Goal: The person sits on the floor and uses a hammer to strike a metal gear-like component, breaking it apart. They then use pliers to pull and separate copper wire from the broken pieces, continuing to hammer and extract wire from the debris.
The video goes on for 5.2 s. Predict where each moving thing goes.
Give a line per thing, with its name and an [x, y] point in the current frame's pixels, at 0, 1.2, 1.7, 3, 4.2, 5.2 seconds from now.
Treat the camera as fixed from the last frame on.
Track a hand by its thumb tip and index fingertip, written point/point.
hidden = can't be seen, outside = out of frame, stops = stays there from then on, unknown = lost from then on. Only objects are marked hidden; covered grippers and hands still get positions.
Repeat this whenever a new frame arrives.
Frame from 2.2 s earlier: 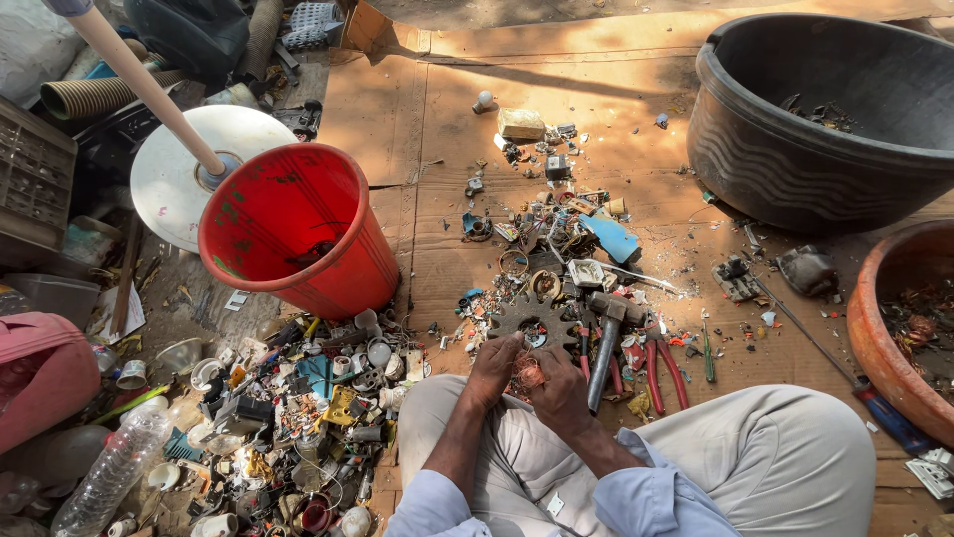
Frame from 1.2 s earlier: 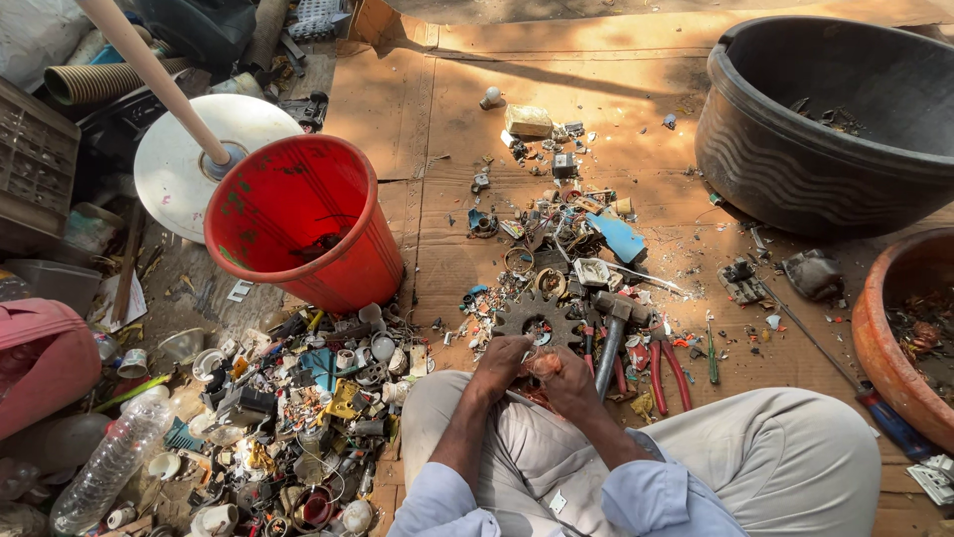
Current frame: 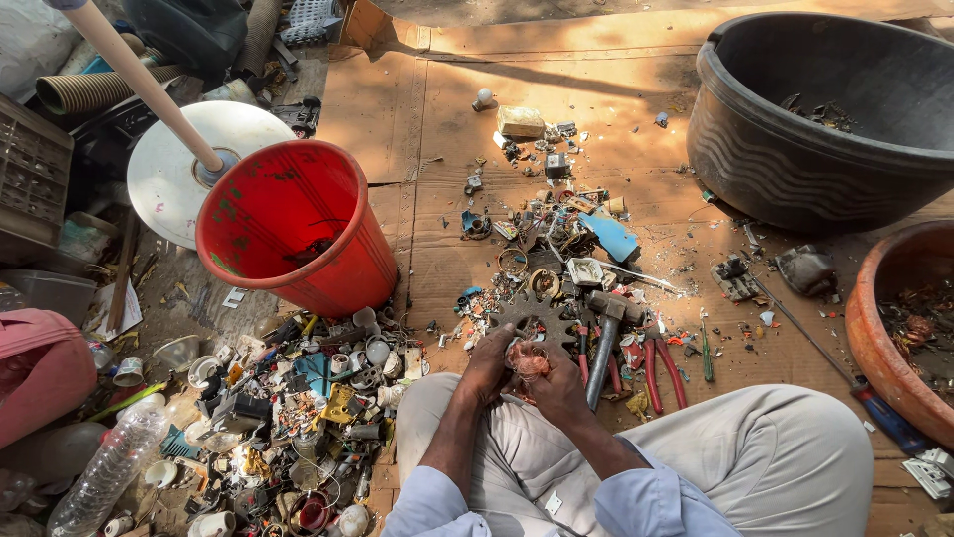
tangled copper wire bundle: [528, 361] [528, 370] [528, 366] [533, 399] [551, 387] [530, 397]
white plastic bobbin half: hidden hidden hidden hidden [519, 356] [378, 370]
white plastic bobbin half: hidden hidden hidden hidden [560, 340] [524, 345]
left hand: [509, 324]/[524, 340] [518, 331]/[519, 351] [513, 331]/[521, 344] [524, 331]/[531, 355] [518, 329]/[524, 340] [325, 352]/[372, 342]
right hand: [522, 363]/[524, 347] [520, 364]/[532, 350] [527, 361]/[524, 358] [531, 364]/[533, 356] [572, 333]/[556, 339] [522, 355]/[518, 354]

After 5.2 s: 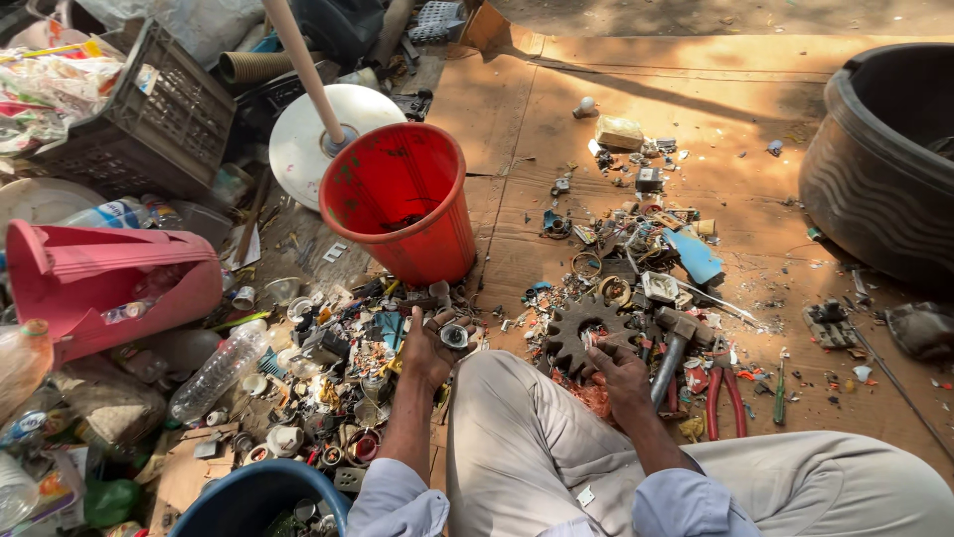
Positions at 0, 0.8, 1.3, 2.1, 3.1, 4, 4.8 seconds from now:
tangled copper wire bundle: [593, 392] [631, 419] [630, 434] [618, 422] [610, 431] [611, 416] [611, 405]
white plastic bobbin half: [596, 342] [615, 385] [614, 398] [592, 380] [597, 379] [595, 383] [583, 376]
left hand: [413, 309]/[453, 310] [614, 408]/[618, 391] [609, 400]/[603, 382] [582, 369]/[587, 362] [592, 386]/[595, 374] [583, 388]/[582, 373] [569, 376]/[576, 378]
right hand: [592, 350]/[588, 349] [630, 401]/[632, 371] [628, 402]/[617, 394] [631, 395]/[627, 391] [601, 389]/[595, 391] [602, 402]/[604, 396] [618, 381]/[618, 382]

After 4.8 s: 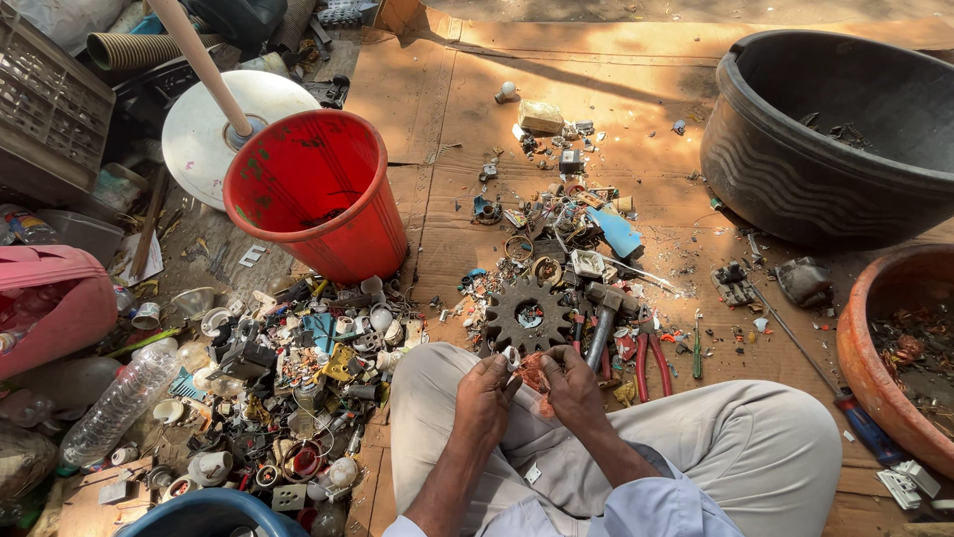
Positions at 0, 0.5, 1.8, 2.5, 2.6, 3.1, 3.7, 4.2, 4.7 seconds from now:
tangled copper wire bundle: [538, 380] [557, 370] [571, 386] [550, 372] [566, 386] [557, 372] [519, 363] [512, 362] [504, 360]
white plastic bobbin half: [510, 357] [536, 378] hidden hidden hidden hidden hidden hidden hidden
left hand: [497, 358]/[504, 359] [534, 367]/[548, 379] [542, 375]/[537, 379] [533, 326]/[550, 335] [544, 327]/[563, 342] [528, 358]/[564, 351] [514, 338]/[531, 339] [513, 342]/[516, 340] [505, 343]/[513, 342]
right hand: [543, 357]/[543, 357] [569, 340]/[565, 343] [586, 336]/[583, 337] [552, 372]/[551, 344] [573, 345]/[561, 339] [581, 352]/[562, 345] [543, 380]/[537, 365] [542, 373]/[540, 364] [534, 371]/[538, 342]

